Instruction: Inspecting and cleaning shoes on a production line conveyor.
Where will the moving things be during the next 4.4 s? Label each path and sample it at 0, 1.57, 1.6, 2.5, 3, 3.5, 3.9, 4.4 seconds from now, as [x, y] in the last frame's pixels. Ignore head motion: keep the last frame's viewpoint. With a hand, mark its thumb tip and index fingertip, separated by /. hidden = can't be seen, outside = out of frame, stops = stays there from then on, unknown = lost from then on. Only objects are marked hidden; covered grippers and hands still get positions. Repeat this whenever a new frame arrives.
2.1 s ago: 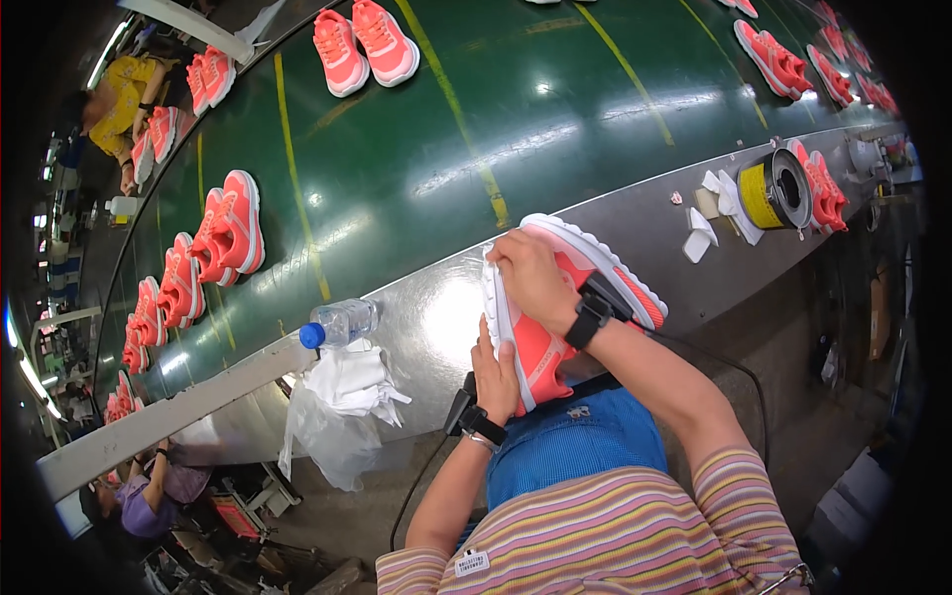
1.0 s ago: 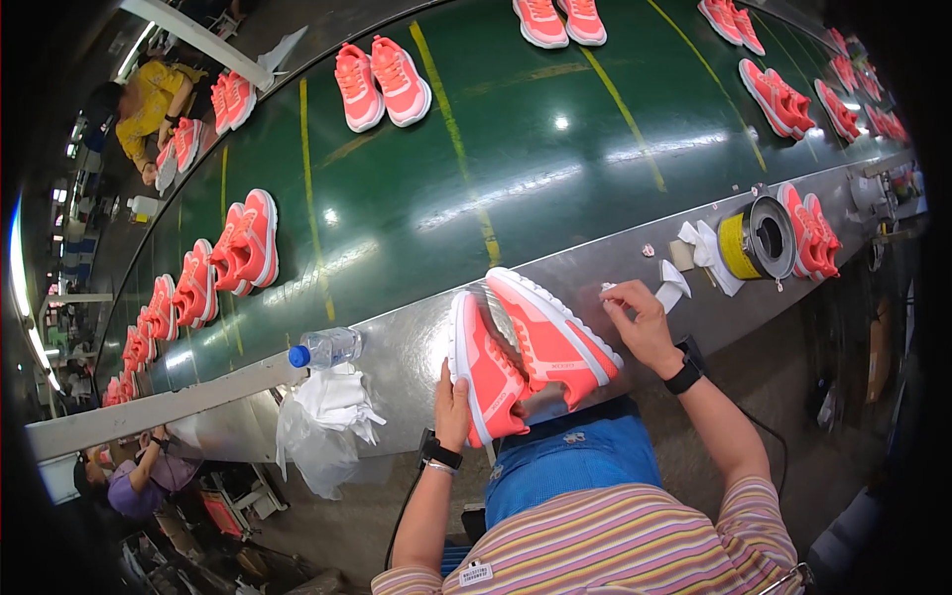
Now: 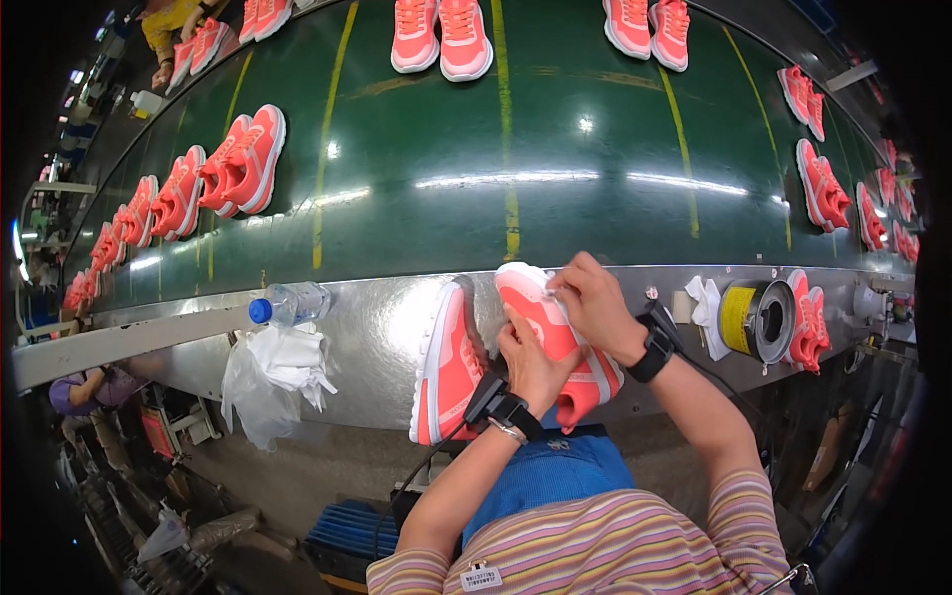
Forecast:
small white cleaning cloth: [547, 283] [525, 272] [534, 277] [774, 318] [529, 280] [513, 264] [533, 274] [538, 285]
left hand: [581, 350]/[503, 305] [583, 341]/[513, 300] [581, 341]/[513, 301] [552, 339]/[490, 296] [575, 341]/[507, 297] [578, 346]/[508, 298] [572, 349]/[505, 299] [566, 349]/[499, 298]
right hand: [562, 291]/[557, 289] [534, 274]/[537, 270] [550, 283]/[553, 278] [772, 322]/[775, 316] [538, 280]/[533, 272] [530, 268]/[530, 263] [550, 280]/[549, 273] [549, 287]/[549, 283]

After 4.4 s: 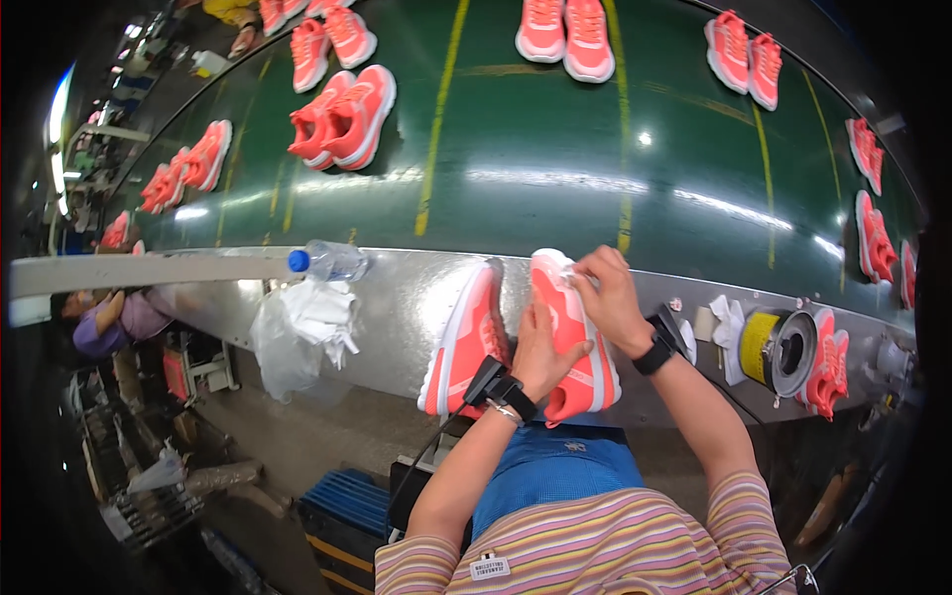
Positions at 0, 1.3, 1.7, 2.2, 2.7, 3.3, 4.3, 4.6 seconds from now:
coral sneaker with white sole: [464, 339] [472, 345] [469, 343] [472, 337] [471, 340] [445, 320] [455, 308] [436, 310]
coral sneaker with white sole: [574, 336] [552, 347] [552, 347] [552, 347] [552, 347] [566, 332] [535, 340] [525, 332]
small white cleaning cloth: [567, 277] [477, 271] [482, 287] [446, 389] [618, 324] stops
left hand: [586, 346]/[530, 286] [469, 387]/[447, 345] [469, 385]/[446, 343] [434, 367]/[441, 339] [440, 350]/[438, 326] [404, 302]/[436, 303] [412, 299]/[451, 287] [403, 305]/[447, 300]
right hand: [578, 281]/[578, 278] [478, 280]/[480, 280] [479, 287]/[482, 286] [467, 385]/[462, 378] [640, 327]/[644, 311] [606, 321]/[579, 307] [561, 329]/[525, 305] [566, 330]/[517, 307]

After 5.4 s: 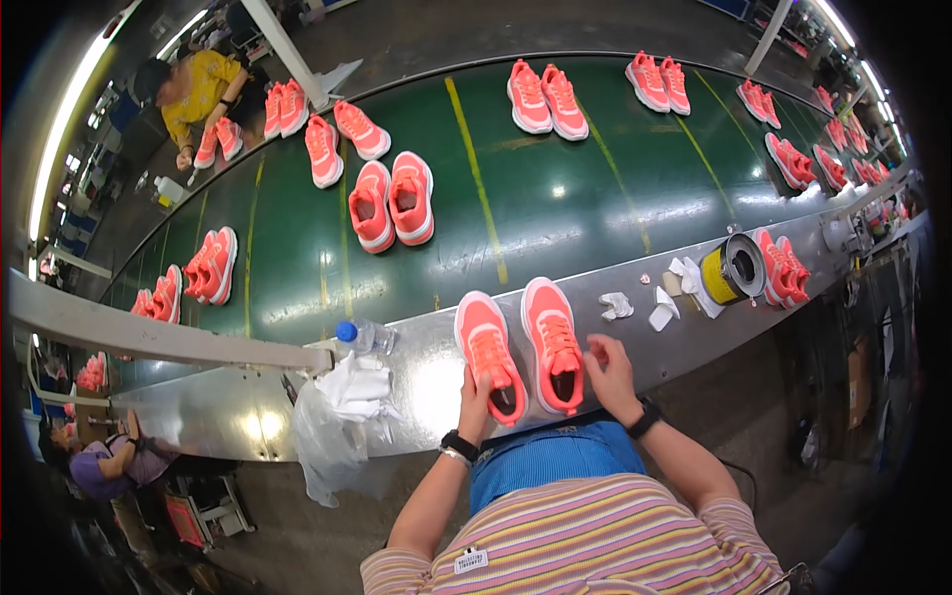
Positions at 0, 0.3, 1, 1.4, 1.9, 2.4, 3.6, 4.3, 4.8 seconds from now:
coral sneaker with white sole: [489, 357] [498, 348] [713, 146] [721, 157] [719, 140] stops
coral sneaker with white sole: [553, 344] [550, 343] [738, 147] [742, 156] [743, 143] stops
coral sneaker with white sole: [372, 205] [372, 205] [372, 205] [398, 161] [443, 201] [450, 330] [458, 364] [445, 360] [441, 351]
coral sneaker with white sole: [412, 198] [412, 198] [412, 198] [407, 200] [473, 247] [511, 343] [535, 351] [543, 345] [536, 334]
left hand: [480, 372]/[483, 357] [489, 369]/[483, 357] [396, 279]/[378, 236] [391, 266]/[374, 243] [472, 333]/[454, 318] [467, 388]/[444, 362] [452, 393]/[459, 383] [445, 401]/[431, 366] [443, 400]/[411, 354]
right hand: [582, 365]/[579, 352] [525, 424]/[521, 400] [735, 181]/[733, 169] [747, 187]/[744, 173] [608, 310]/[595, 277] [520, 377]/[536, 342] [561, 364]/[545, 360] [570, 363]/[560, 350] [559, 372]/[567, 317]

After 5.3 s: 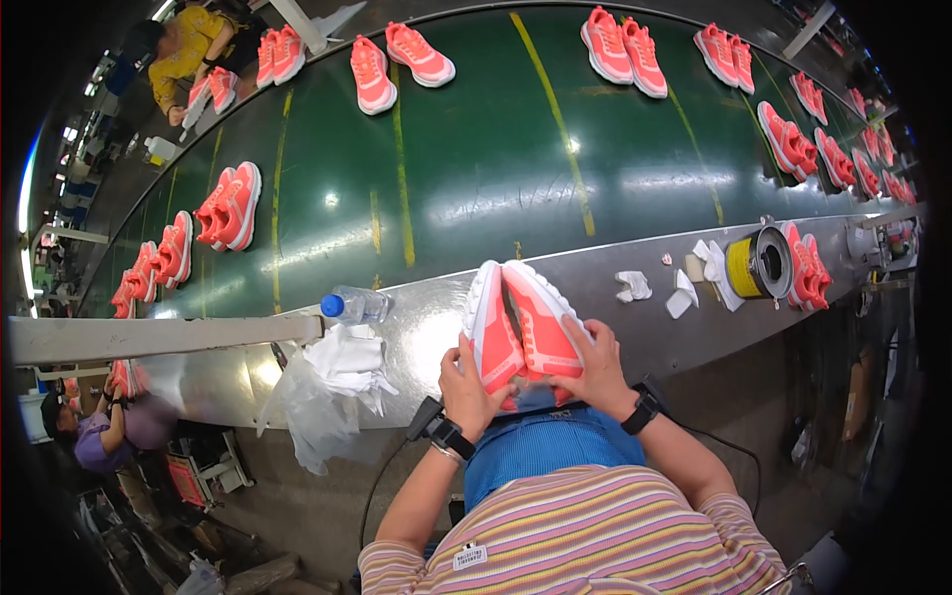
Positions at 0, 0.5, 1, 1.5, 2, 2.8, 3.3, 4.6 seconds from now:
small white cleaning cloth: [632, 286] [632, 286] [628, 286] [565, 287] [539, 263] [589, 282] stops
coral sneaker with white sole: [491, 327] [483, 341] [478, 332] [478, 332] [478, 332] [477, 342] [449, 279] [491, 317]
coral sneaker with white sole: [544, 321] [552, 331] [554, 331] [567, 323] [568, 322] [556, 331] [521, 267] [561, 288]
left hand: [502, 383]/[458, 338] [460, 347]/[453, 327] [517, 359]/[484, 324] [583, 322]/[512, 287] [583, 324]/[519, 290] [454, 335]/[450, 319] [413, 283]/[443, 270] [410, 320]/[416, 309]
right hand: [563, 370]/[579, 313] [586, 331]/[581, 307] [623, 305]/[626, 287] [573, 290]/[567, 283] [560, 272]/[559, 268] [571, 333]/[572, 304] [557, 243]/[520, 247] [513, 356]/[522, 325]

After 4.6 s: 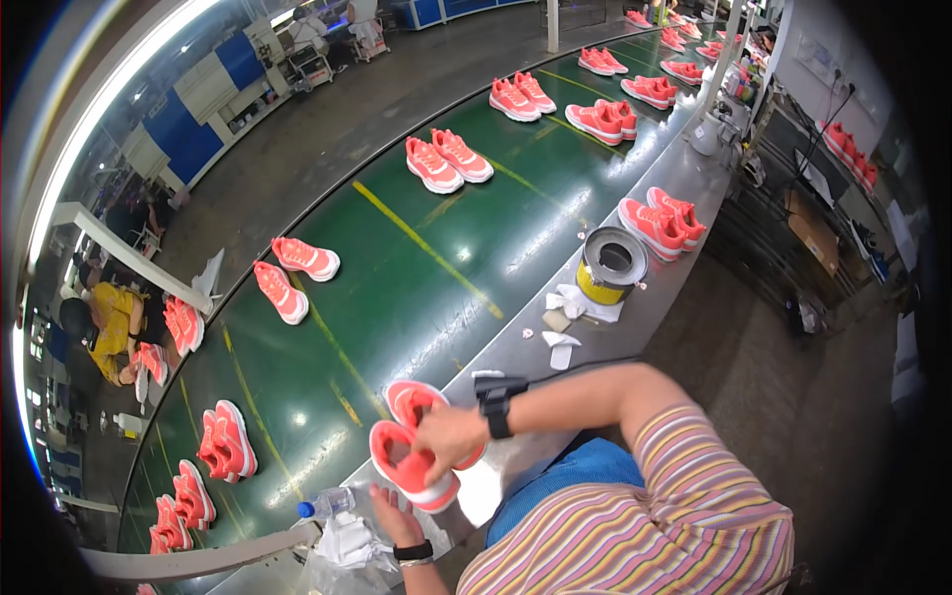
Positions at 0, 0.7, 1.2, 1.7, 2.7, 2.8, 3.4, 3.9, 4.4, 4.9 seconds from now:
coral sneaker with white sole: [408, 464] [551, 176] [555, 156] stops
coral sneaker with white sole: [434, 421] [573, 151] [577, 142] stops
coral sneaker with white sole: [214, 445] [214, 445] [214, 442] [223, 451] [415, 478] [422, 483] [420, 510] [405, 513] [394, 505] [413, 504]
coral sneaker with white sole: [235, 437] [235, 437] [238, 434] [246, 437] [454, 448] [459, 446] [482, 460] [471, 461] [447, 462] [450, 461]
left hand: [372, 491]/[377, 480] [442, 432]/[421, 433] [249, 478]/[239, 456] [258, 472]/[245, 464] [439, 503]/[421, 491] [441, 510]/[428, 496] [429, 536]/[428, 519] [416, 543]/[394, 519] [422, 534]/[377, 515] [401, 514]/[399, 502]
right hand: [436, 482]/[435, 457] [589, 186]/[576, 170] [378, 252]/[372, 240] [225, 352]/[215, 334] [479, 469]/[467, 430] [480, 465]/[467, 432] [504, 467]/[493, 459] [495, 476]/[476, 437] [479, 480]/[454, 444] [459, 461]/[454, 435]

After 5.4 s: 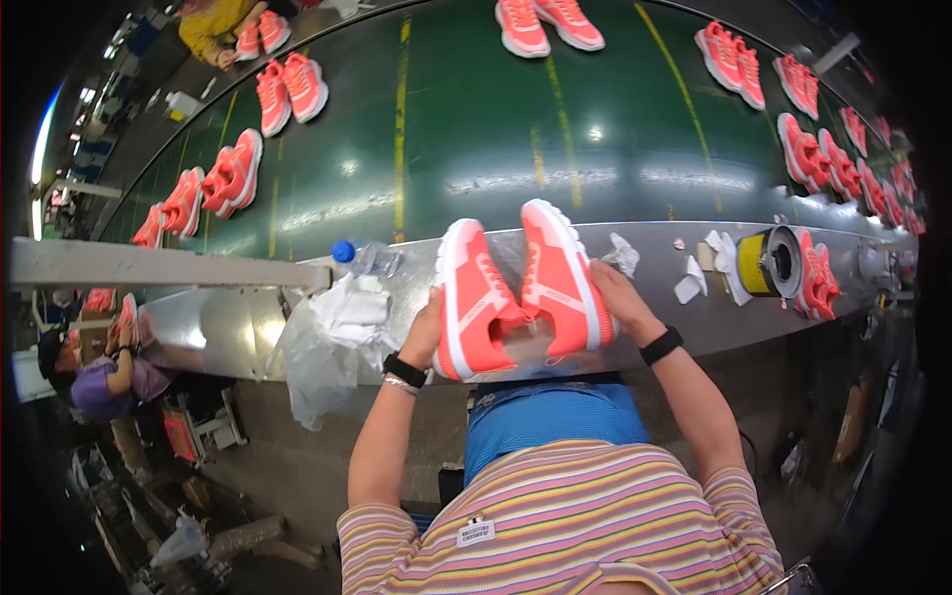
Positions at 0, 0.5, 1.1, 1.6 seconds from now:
coral sneaker with white sole: [472, 299] [458, 280] [487, 273] [471, 269]
coral sneaker with white sole: [562, 281] [560, 257] [551, 258] [522, 270]
left hand: [434, 286]/[457, 294] [416, 270]/[445, 264] [457, 281]/[464, 274] [504, 350]/[504, 316]
right hand: [590, 263]/[573, 266] [598, 239]/[567, 246] [580, 258]/[555, 260] [530, 298]/[538, 287]

